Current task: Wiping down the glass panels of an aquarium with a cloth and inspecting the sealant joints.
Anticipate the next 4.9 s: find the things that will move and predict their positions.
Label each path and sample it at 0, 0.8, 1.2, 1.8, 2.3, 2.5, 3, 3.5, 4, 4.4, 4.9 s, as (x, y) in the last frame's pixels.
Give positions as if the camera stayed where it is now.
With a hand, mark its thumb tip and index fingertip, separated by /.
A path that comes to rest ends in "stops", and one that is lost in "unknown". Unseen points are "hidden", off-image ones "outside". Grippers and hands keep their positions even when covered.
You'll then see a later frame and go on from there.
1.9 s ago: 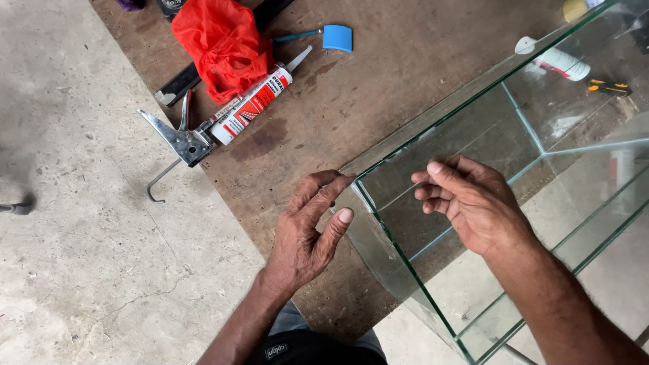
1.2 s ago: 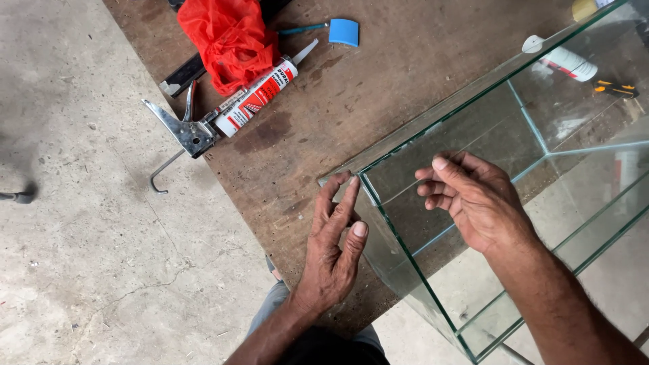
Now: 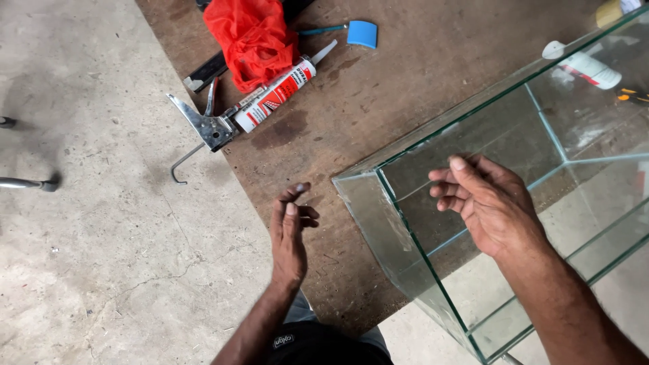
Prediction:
red cloth: (253, 38) (249, 26) (221, 24) (294, 263) (329, 304) (332, 308) (335, 309) (323, 279) (326, 290) (328, 269) (341, 261)
left hand: (290, 208)/(304, 191) (250, 67)/(247, 67) (217, 59)/(204, 68) (295, 266)/(297, 262) (349, 258)/(331, 187) (381, 248)/(356, 175) (408, 252)/(377, 180) (418, 275)/(396, 205) (355, 214)/(337, 170) (370, 178)/(368, 153) (367, 172)/(367, 162)
right hand: (454, 164)/(449, 166) (576, 268)/(548, 254) (429, 318)/(412, 285) (301, 261)/(304, 261) (348, 270)/(345, 255) (350, 273)/(351, 265) (351, 281)/(351, 275) (349, 296)/(348, 291) (333, 275)/(338, 247) (307, 279)/(332, 236) (385, 238)/(399, 232)

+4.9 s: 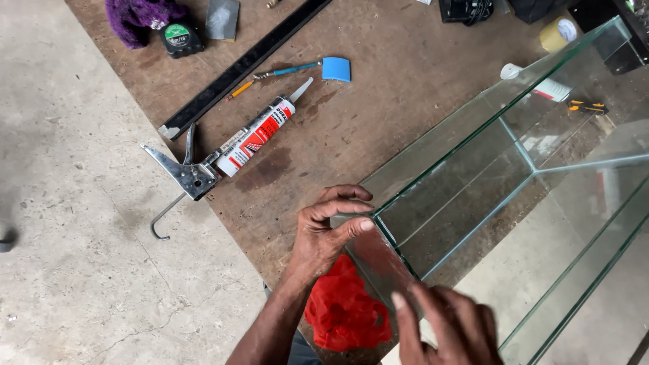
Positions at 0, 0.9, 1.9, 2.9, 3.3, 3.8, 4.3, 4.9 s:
right hand: (397, 290)/(411, 284) (389, 248)/(394, 246) (465, 197)/(418, 205) (471, 195)/(402, 201) (478, 206)/(409, 210) (502, 235)/(437, 215) (485, 200)/(431, 202) (489, 214)/(429, 208)

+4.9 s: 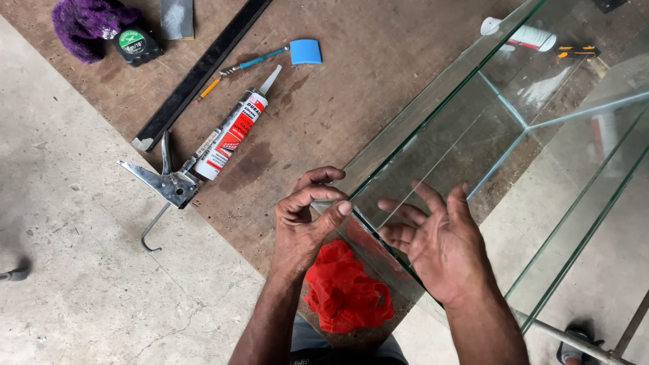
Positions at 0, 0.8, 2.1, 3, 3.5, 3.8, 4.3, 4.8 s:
red cloth: (344, 290) (344, 290) (344, 290) (319, 288) (481, 305) (617, 320) (587, 235) outside
left hand: (348, 206)/(344, 201) (343, 207)/(345, 205) (292, 222)/(302, 213) (320, 299)/(324, 288) unknown
right hand: (465, 183)/(408, 184) (388, 219)/(382, 226) (393, 221)/(392, 218) (322, 301)/(322, 282) unknown

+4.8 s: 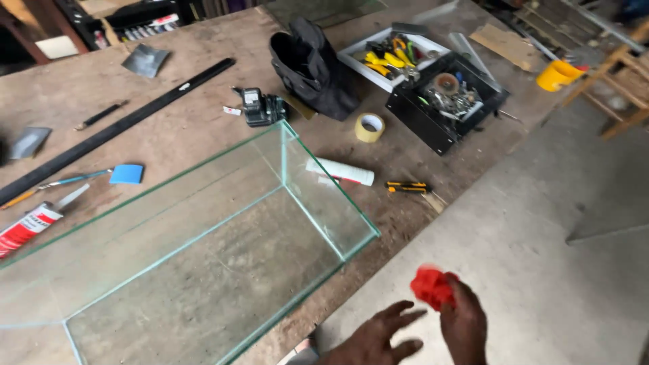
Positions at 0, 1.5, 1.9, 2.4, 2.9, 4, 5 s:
red cloth: (434, 288) (364, 181) stops
left hand: (418, 347)/(426, 310) (287, 149)/(275, 108) (288, 148)/(277, 110) stops
right hand: (444, 296)/(446, 276) (319, 118)/(302, 114) (316, 122)/(300, 114) (314, 123)/(299, 115) (315, 116)/(297, 104) (319, 125)/(300, 115) (325, 134)/(308, 118)

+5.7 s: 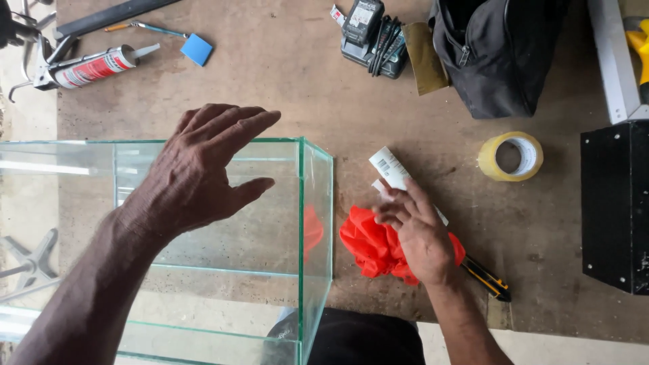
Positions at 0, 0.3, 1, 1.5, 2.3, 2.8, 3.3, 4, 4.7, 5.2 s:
left hand: (270, 187)/(278, 116) (276, 189)/(281, 117) (247, 240)/(233, 200) (273, 209)/(274, 167) (290, 195)/(296, 144) (294, 197)/(302, 145) (290, 198)/(301, 147) (283, 194)/(297, 151) (268, 208)/(285, 177) unknown
right hand: (416, 220)/(406, 178) (366, 199)/(380, 134) (408, 213)/(417, 161) (380, 197)/(382, 152) (320, 150)/(327, 116) (311, 154)/(319, 121) (314, 153)/(325, 120) (311, 153)/(326, 120) (315, 154)/(327, 120) (354, 202)/(362, 171)

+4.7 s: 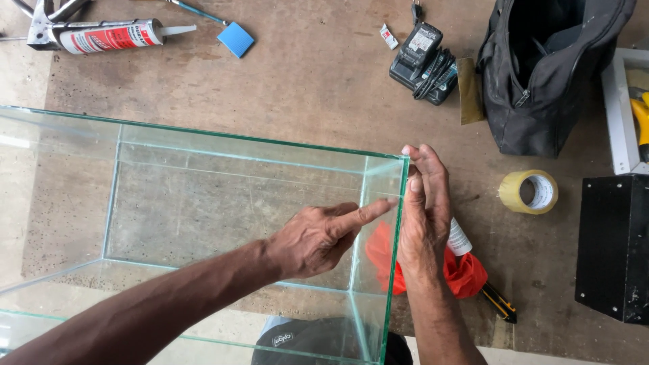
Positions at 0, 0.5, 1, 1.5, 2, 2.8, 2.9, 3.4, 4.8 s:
red cloth: (450, 270) (450, 270) (433, 288) (450, 340) (437, 352) (515, 317) (511, 312) (478, 318) (534, 357)
right hand: (419, 180)/(427, 147) (418, 226)/(426, 197) (435, 271)/(425, 260) (469, 314)/(462, 310) (476, 296)/(471, 303) (488, 256)/(471, 254) (496, 261)/(470, 258) (508, 344)/(490, 305) (494, 282)/(479, 285)

